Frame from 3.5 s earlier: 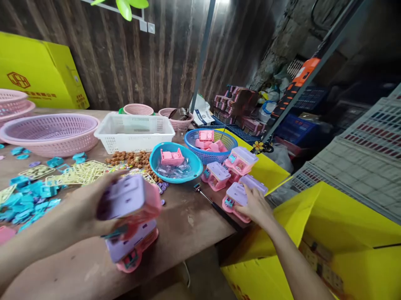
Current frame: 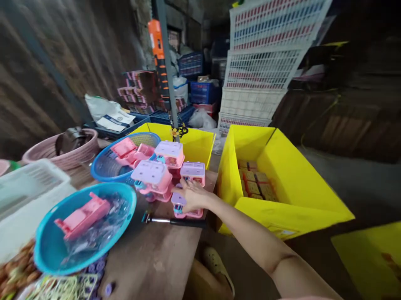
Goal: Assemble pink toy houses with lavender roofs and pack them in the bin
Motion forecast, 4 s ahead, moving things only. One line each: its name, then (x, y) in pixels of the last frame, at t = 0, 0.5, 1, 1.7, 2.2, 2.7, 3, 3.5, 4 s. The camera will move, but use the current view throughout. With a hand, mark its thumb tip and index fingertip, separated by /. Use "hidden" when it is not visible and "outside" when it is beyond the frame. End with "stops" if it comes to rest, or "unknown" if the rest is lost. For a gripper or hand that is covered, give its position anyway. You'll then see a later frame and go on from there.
pink toy house with lavender roof: (152, 177) (152, 177) (152, 177) (152, 177) (152, 177) (152, 177) (152, 177) (220, 165) (260, 158)
pink toy house with lavender roof: hidden hidden (266, 138) (242, 144) hidden hidden hidden hidden hidden
pink toy house with lavender roof: (186, 204) (201, 176) (277, 159) (255, 156) hidden hidden hidden hidden hidden
pink toy house with lavender roof: (193, 174) (193, 174) (193, 174) (193, 174) (193, 174) (193, 174) (193, 174) (213, 162) (265, 146)
right hand: (182, 214)/(170, 191) (201, 187)/(192, 178) (279, 159)/(278, 150) (253, 151)/(259, 151) (234, 160)/(237, 160) (239, 138)/(237, 135) (206, 161)/(198, 151) (220, 161)/(207, 151) (261, 144)/(266, 140)

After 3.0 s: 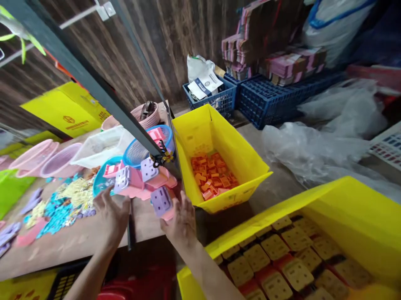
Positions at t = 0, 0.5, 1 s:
pink toy house with lavender roof: (128, 181) (214, 227) outside
pink toy house with lavender roof: (163, 203) (174, 225) outside
right hand: (165, 218)/(174, 198) (173, 236)/(185, 207) outside

